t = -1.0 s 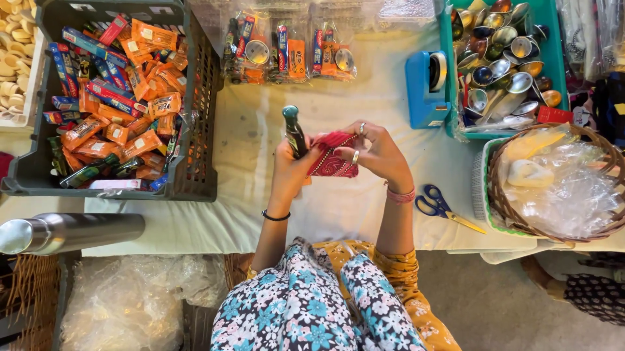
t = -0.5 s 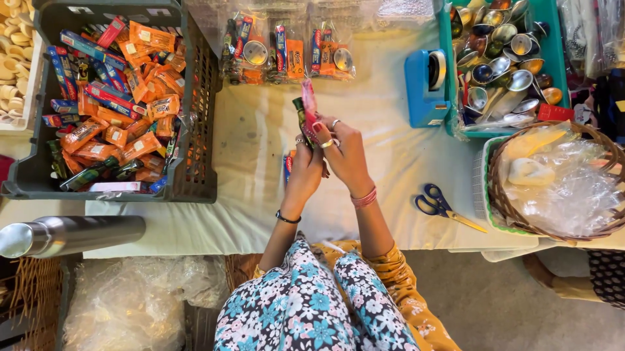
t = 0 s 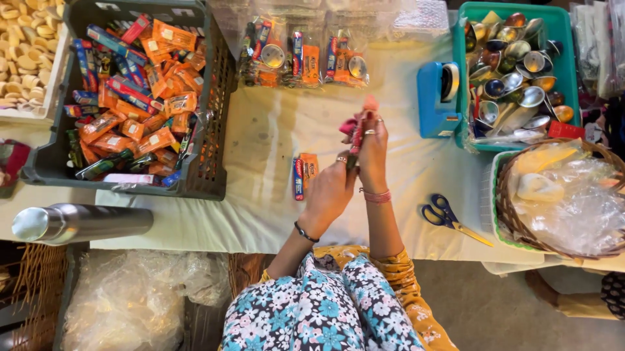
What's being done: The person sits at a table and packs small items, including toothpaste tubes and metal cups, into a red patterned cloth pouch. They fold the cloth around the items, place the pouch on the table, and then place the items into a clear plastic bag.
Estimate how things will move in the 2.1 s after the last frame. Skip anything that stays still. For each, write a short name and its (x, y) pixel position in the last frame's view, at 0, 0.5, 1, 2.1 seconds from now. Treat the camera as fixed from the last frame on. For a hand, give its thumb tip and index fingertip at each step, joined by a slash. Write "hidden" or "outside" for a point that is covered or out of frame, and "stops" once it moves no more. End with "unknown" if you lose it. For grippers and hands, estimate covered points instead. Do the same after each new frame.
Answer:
red patterned cloth: (353, 130) (371, 121) (376, 122) (385, 122)
small dark green bottle: (353, 156) (357, 143) (362, 125) (365, 154)
left hand: (353, 165)/(346, 151) (362, 152)/(356, 166) (365, 149)/(355, 148) (353, 154)/(358, 176)
right hand: (370, 113)/(358, 118) (386, 112)/(373, 103) (378, 120)/(358, 120) (389, 117)/(368, 111)

